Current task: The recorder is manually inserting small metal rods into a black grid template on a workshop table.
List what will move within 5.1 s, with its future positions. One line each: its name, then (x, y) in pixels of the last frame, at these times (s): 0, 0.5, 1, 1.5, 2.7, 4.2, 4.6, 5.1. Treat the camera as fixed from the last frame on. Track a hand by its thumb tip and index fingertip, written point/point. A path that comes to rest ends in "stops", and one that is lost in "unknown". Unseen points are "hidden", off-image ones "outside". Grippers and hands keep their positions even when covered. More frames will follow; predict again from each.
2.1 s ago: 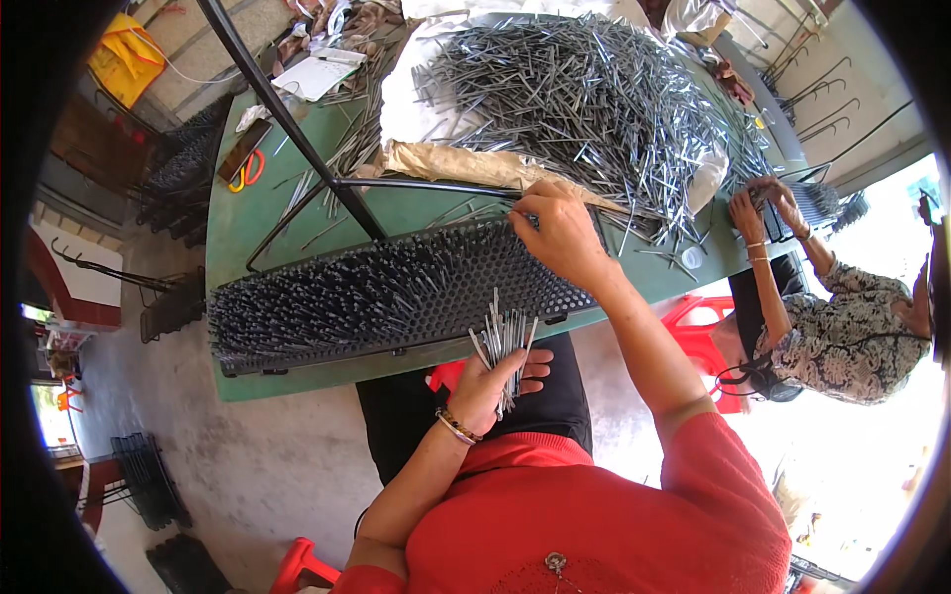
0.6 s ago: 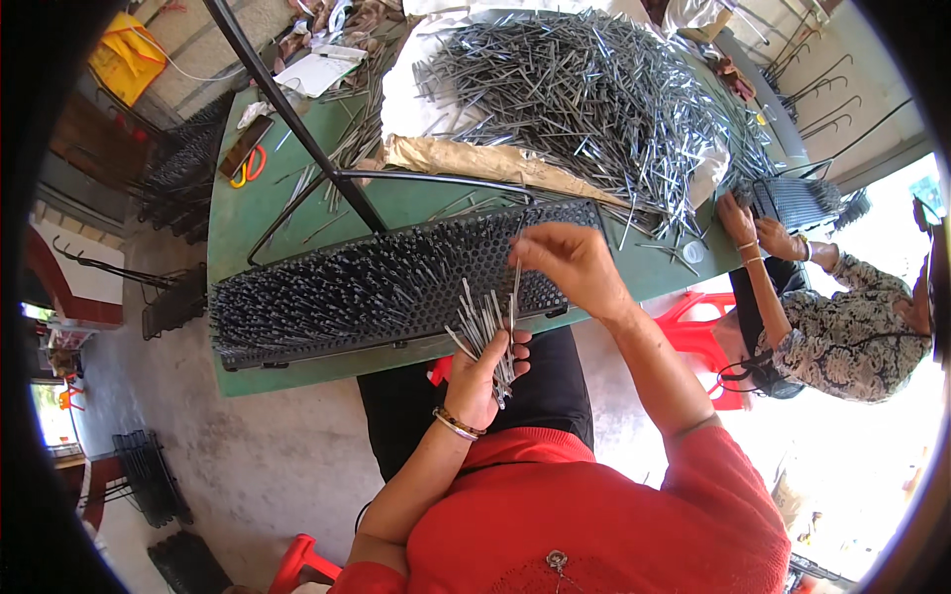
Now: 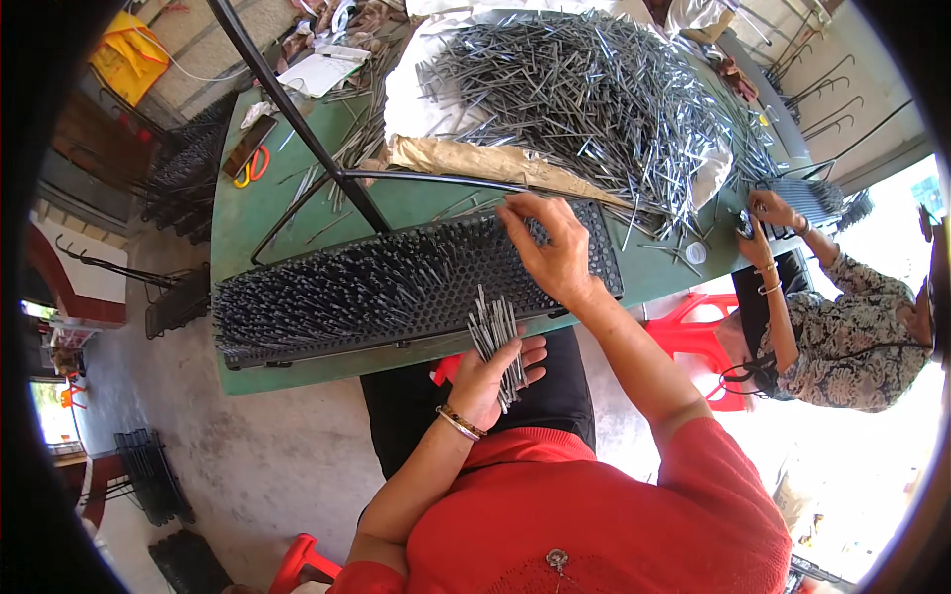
small bunch of metal rods: hidden hidden (531, 258) (517, 214) hidden hidden hidden hidden
right hand: (509, 217)/(515, 201) (509, 277)/(515, 264) (537, 243)/(533, 234) (520, 216)/(524, 200) (506, 239)/(502, 215) (521, 228)/(515, 209) (512, 275)/(512, 261) (507, 289)/(506, 296)

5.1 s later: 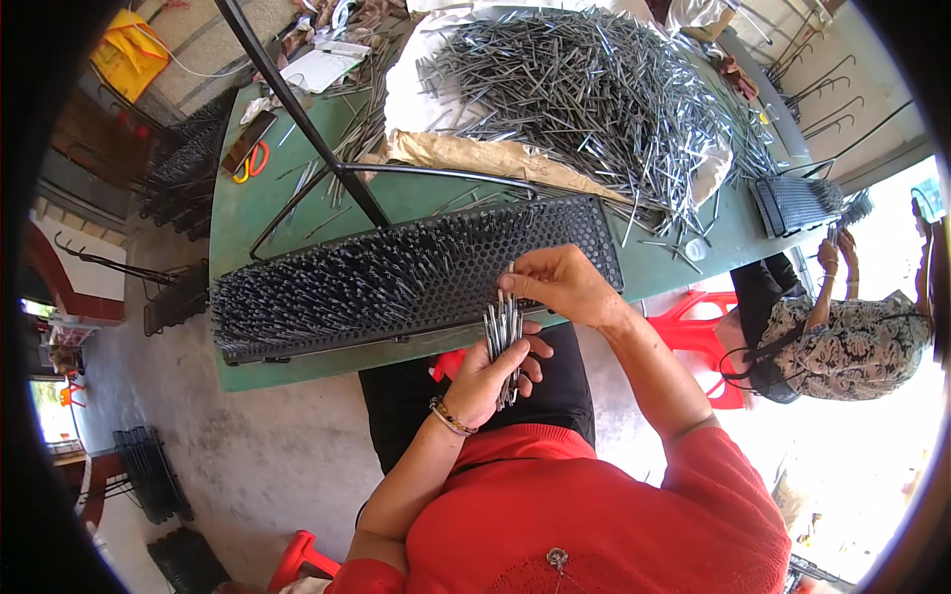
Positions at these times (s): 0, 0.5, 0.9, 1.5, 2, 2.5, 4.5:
small bunch of metal rods: hidden (506, 250) (498, 221) (478, 228) hidden hidden hidden
left hand: (522, 344)/(535, 330) (511, 339)/(523, 325) (514, 340)/(525, 330) (515, 343)/(533, 336) (513, 344)/(530, 337) (502, 335)/(521, 318) (506, 337)/(525, 325)
right hand: (505, 285)/(504, 292) (517, 232)/(517, 234) (508, 216)/(508, 205) (491, 230)/(489, 217) (487, 241)/(481, 224) (495, 242)/(492, 225) (502, 229)/(500, 212)

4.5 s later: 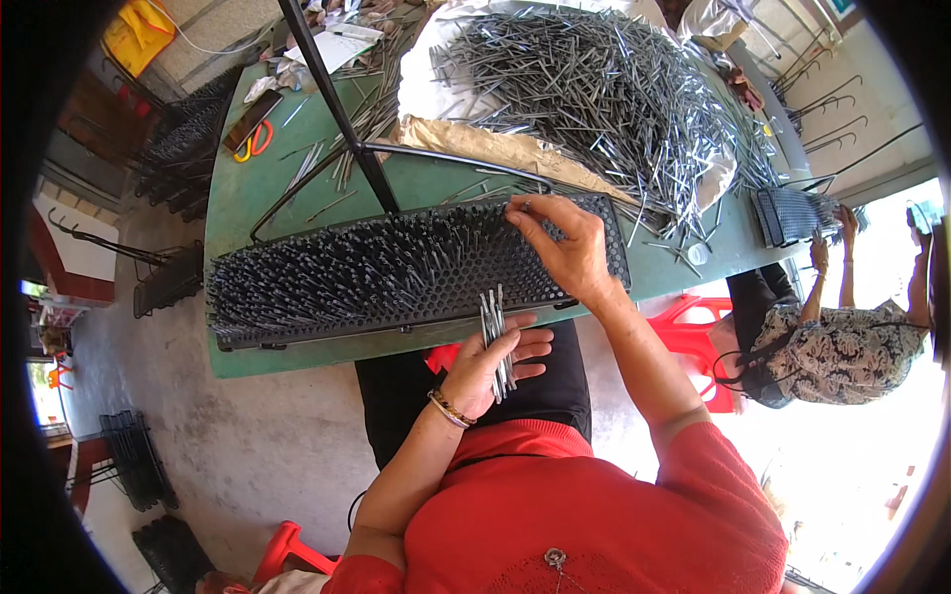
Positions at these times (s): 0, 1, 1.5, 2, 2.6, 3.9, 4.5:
right hand: (519, 220)/(518, 203) (522, 214)/(526, 196) (535, 212)/(538, 198) (535, 217)/(538, 200) (528, 216)/(537, 185) (522, 225)/(520, 212) (511, 303)/(520, 304)

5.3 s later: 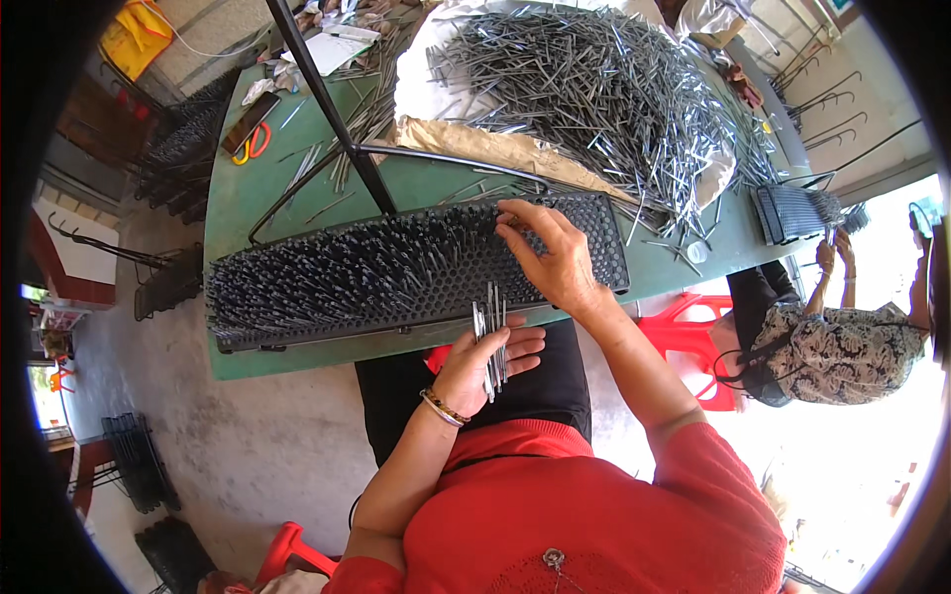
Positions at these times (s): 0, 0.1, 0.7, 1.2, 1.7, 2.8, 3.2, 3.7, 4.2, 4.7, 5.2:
bundle of metal rods: (490, 339) (493, 339) (492, 338) (489, 343) (488, 343) (490, 345) (488, 344) (493, 348) (492, 344) (488, 330) (503, 312)
small bunch of metal rods: hidden hidden hidden hidden hidden (498, 301) (511, 250) (501, 235) hidden hidden hidden
right hand: (509, 230)/(506, 205) (507, 232)/(505, 204) (497, 289)/(497, 285) (502, 216)/(504, 201) (491, 229)/(492, 213) (495, 308)/(498, 305) (530, 225)/(528, 223) (511, 230)/(517, 215) (505, 238)/(494, 213) (505, 243)/(496, 216) (501, 298)/(498, 296)

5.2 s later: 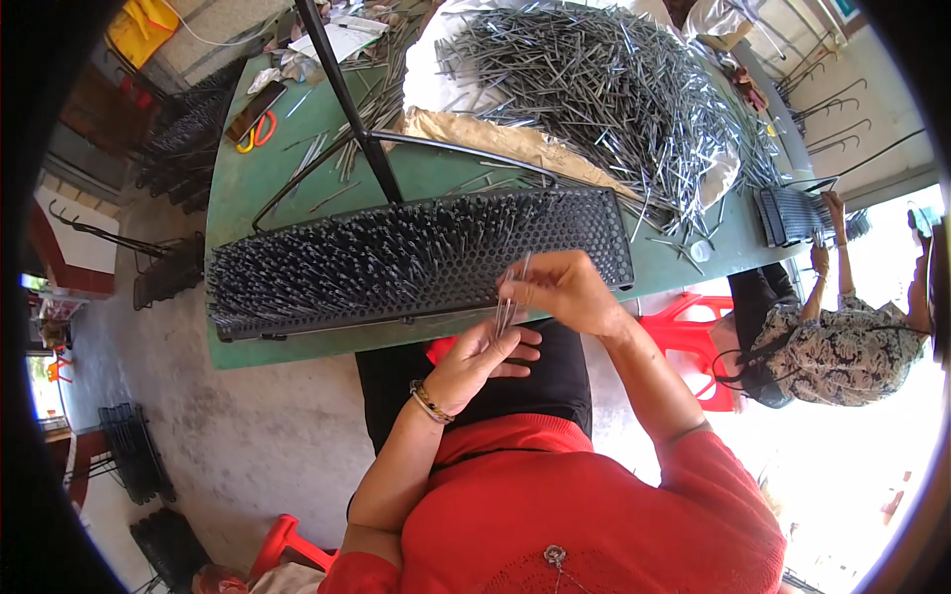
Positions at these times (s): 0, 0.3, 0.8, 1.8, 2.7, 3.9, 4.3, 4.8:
right hand: (507, 290)/(504, 288) (504, 230)/(505, 217) (499, 237)/(494, 219) (486, 251)/(481, 216) (488, 249)/(481, 215) (483, 236)/(483, 198) (483, 255)/(482, 224) (597, 149)/(609, 139)

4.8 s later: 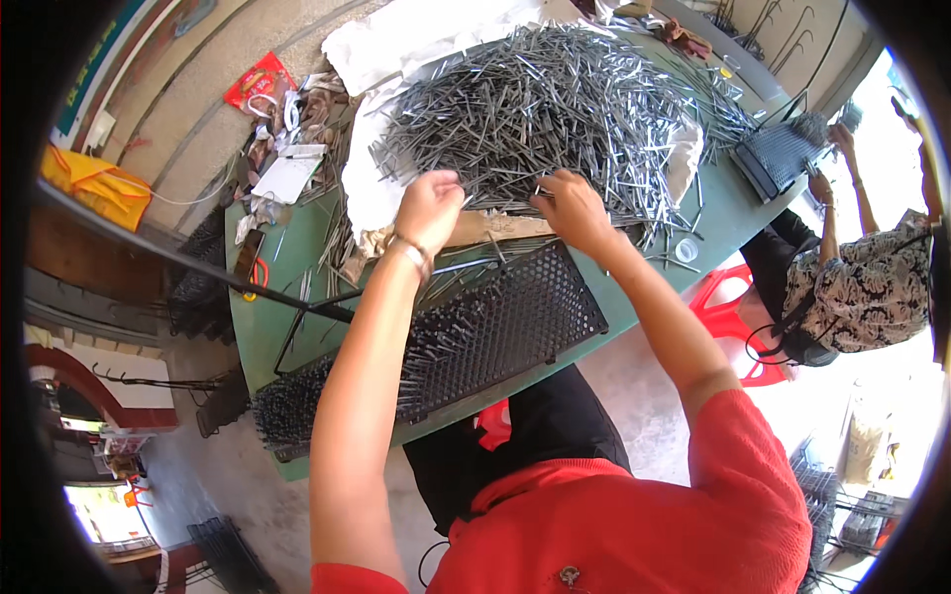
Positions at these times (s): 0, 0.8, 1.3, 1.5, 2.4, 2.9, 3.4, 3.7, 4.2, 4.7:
left hand: (459, 193)/(454, 181) (474, 248)/(458, 246) (475, 239)/(444, 186) (481, 233)/(447, 173) (472, 192)/(501, 158) (469, 192)/(493, 163) (426, 197)/(448, 175) (437, 142)/(416, 111) (454, 147)/(436, 125) (435, 166)/(412, 139)
right hand: (534, 203)/(543, 186) (523, 204)/(523, 199) (503, 196)/(500, 182) (510, 199)/(508, 177) (611, 295)/(612, 291) (611, 301)/(612, 296) (611, 300)/(611, 296) (617, 303)/(618, 299) stops

